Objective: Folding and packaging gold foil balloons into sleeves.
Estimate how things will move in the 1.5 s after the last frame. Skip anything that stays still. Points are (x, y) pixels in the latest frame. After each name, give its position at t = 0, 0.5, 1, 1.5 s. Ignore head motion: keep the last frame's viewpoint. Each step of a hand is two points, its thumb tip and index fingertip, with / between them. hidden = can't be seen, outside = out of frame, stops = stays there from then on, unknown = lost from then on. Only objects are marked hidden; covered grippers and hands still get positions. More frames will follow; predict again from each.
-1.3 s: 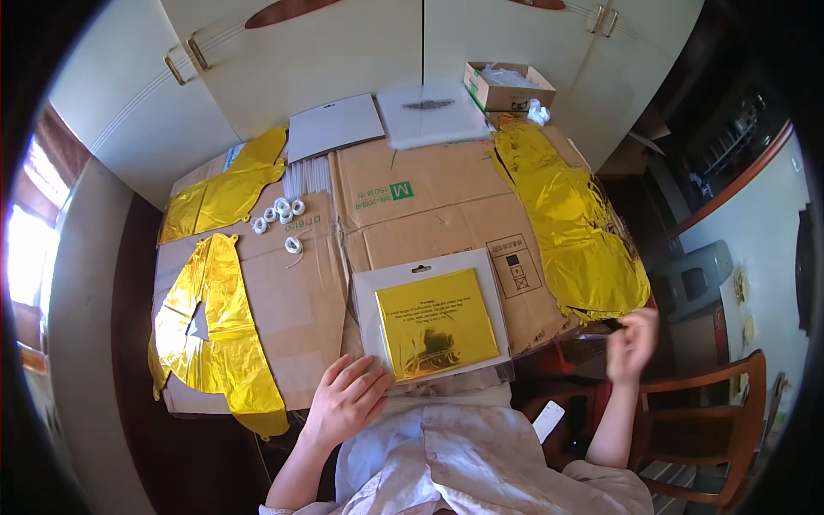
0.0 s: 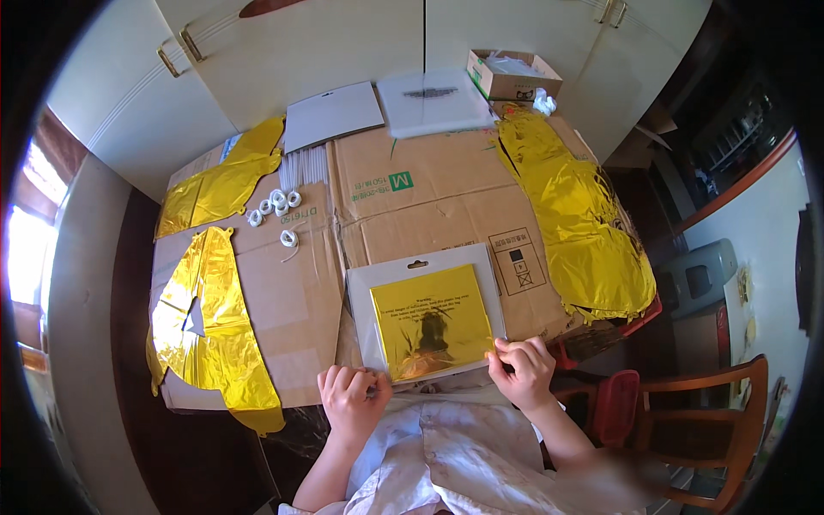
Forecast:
packaged gold foil balloon in clear sleeve: (429, 318) (427, 317) (426, 311) (448, 344)
left hand: (375, 376)/(371, 384) (380, 379)/(375, 366) (435, 397)/(431, 357) (431, 422)/(438, 391)
right hand: (491, 352)/(503, 357) (492, 357)/(483, 348) (498, 364)/(487, 343) (514, 367)/(520, 358)

